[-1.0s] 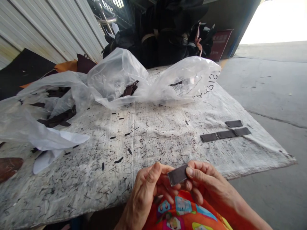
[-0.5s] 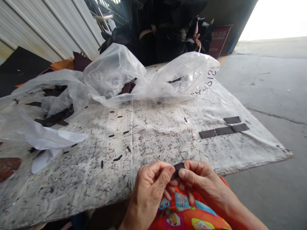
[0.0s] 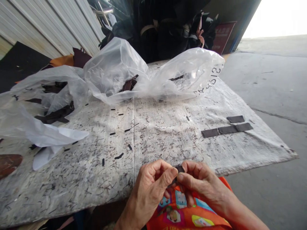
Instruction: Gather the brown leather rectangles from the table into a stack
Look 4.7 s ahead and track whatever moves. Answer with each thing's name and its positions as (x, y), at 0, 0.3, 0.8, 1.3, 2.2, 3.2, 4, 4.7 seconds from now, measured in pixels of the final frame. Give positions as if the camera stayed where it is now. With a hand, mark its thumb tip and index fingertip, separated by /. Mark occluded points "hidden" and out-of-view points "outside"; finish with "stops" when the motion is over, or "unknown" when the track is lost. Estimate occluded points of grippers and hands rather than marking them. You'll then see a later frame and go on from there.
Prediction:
brown leather rectangle: (178, 171) (175, 170) (173, 183) (155, 178) (165, 180) (167, 180) (164, 180) (166, 172)
left hand: (176, 169)/(175, 181) (174, 166)/(174, 177) (178, 171)/(175, 181) (155, 162)/(155, 169) (158, 172)/(157, 187) (162, 173)/(157, 192) (165, 181)/(160, 193) (165, 174)/(162, 184)
right hand: (178, 176)/(181, 185) (178, 174)/(181, 182) (169, 183)/(178, 191) (165, 173)/(171, 180) (162, 180)/(166, 186) (163, 184)/(165, 191) (168, 182)/(166, 185) (172, 170)/(172, 172)

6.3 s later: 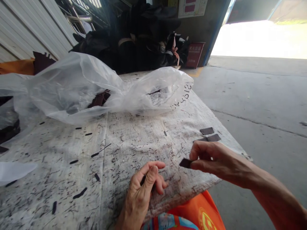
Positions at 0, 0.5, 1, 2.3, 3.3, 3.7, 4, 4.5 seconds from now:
brown leather rectangle: (143, 180) (140, 192) (148, 186) (160, 183) (160, 181) (159, 180) (165, 190) (162, 183)
brown leather rectangle: (188, 164) (164, 187) (166, 192) (165, 171) (165, 170) (163, 170) hidden hidden
brown leather rectangle: (201, 141) (201, 141) (201, 141) (201, 142) (202, 146) (198, 163) (164, 176) (165, 175)
left hand: (157, 165)/(164, 167) (160, 176)/(157, 194) (164, 174)/(169, 186) (158, 165)/(168, 158) (158, 164)/(166, 156) (155, 159)/(167, 157) (162, 170)/(170, 161) (160, 165)/(162, 158)
right hand: (189, 166)/(195, 167) (169, 181)/(174, 202) (172, 186)/(176, 209) (203, 143)/(199, 141) (203, 143)/(205, 147) (194, 165)/(199, 166) (164, 174)/(166, 174) (188, 164)/(188, 167)

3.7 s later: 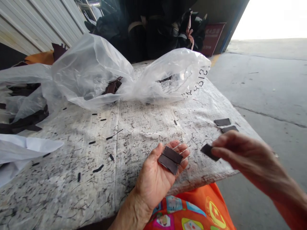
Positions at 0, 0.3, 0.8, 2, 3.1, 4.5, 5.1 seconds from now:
brown leather rectangle: (168, 164) (174, 173) (171, 167) (173, 169) (175, 169) (155, 176) (156, 176)
brown leather rectangle: (210, 152) (173, 161) (174, 160) hidden hidden hidden hidden
brown leather rectangle: (229, 129) (229, 129) (229, 129) (228, 128) (261, 120) (177, 170) (181, 188)
left hand: (165, 145)/(177, 144) (172, 155)/(180, 148) (169, 151)/(172, 145) (180, 150)/(178, 148) (182, 151)/(183, 151) (174, 171)/(171, 173) (175, 171)/(174, 178)
right hand: (206, 153)/(211, 155) (174, 159)/(176, 159) (198, 152)/(198, 155) (230, 132)/(231, 129) (275, 114)/(272, 127) (184, 174)/(176, 164) (179, 190)/(174, 167)

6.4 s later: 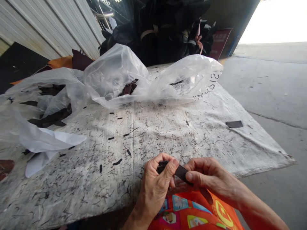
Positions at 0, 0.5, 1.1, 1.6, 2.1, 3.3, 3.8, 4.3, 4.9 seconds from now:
brown leather rectangle: (162, 168) (163, 176) (160, 169) (168, 158) (169, 157) (167, 168) hidden hidden (155, 175)
brown leather rectangle: (181, 172) (181, 167) (167, 161) hidden hidden hidden hidden hidden hidden
brown leather rectangle: (234, 124) (234, 124) (234, 124) (232, 121) (233, 121) (189, 165) (179, 169) (178, 171) (176, 167)
left hand: (179, 160)/(176, 170) (159, 151)/(169, 157) (157, 149)/(162, 145) (167, 144)/(174, 145) (172, 142)/(174, 145) (182, 156)/(178, 166) (165, 160)/(171, 178) (163, 165)/(169, 189) (171, 165)/(166, 173)
right hand: (184, 173)/(188, 183) (183, 165)/(182, 172) (174, 164)/(171, 154) (237, 122)/(229, 118) (231, 122)/(231, 122) (200, 158)/(193, 161) (186, 171)/(187, 178) (185, 170)/(184, 176) (189, 159)/(183, 168)

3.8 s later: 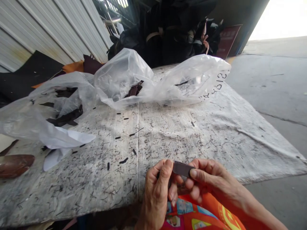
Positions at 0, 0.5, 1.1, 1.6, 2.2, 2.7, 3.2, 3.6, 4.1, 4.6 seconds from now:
brown leather rectangle: hidden hidden (160, 175) (160, 176) (165, 184) (167, 183) (166, 186) (165, 185) (166, 184) (165, 182)
brown leather rectangle: (184, 170) (183, 171) (181, 167) (176, 170) (182, 170) (183, 172) (185, 178) (184, 182) stops
left hand: (170, 160)/(176, 179) (168, 165)/(174, 189) (176, 166)/(171, 174) (176, 167)/(175, 175) (180, 174)/(181, 173) (181, 174)/(182, 176) (180, 180)/(182, 178) (183, 178)/(182, 183) (187, 176)/(185, 182) (185, 176)/(182, 180)
right hand: (191, 172)/(193, 179) (190, 171)/(189, 177) (194, 161)/(188, 170) (183, 173)/(186, 177) (185, 170)/(184, 170) (184, 172)/(182, 175) (184, 173)/(188, 176) (190, 175)/(191, 182) (186, 172)/(189, 170) (185, 172)/(189, 169)

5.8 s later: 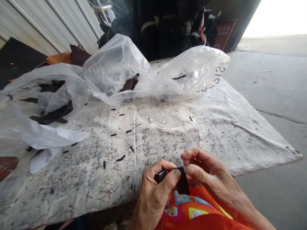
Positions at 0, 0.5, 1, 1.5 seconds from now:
brown leather rectangle: (160, 176) (158, 179) (160, 180) (158, 182)
brown leather rectangle: (182, 181) (181, 181) (183, 173) (178, 173)
left hand: (179, 171)/(176, 177) (178, 172)/(177, 181) (181, 175)/(179, 178) (178, 177)/(174, 182)
right hand: (185, 165)/(185, 162) (180, 165)/(184, 173) (178, 158)/(184, 169) (177, 159)/(181, 171)

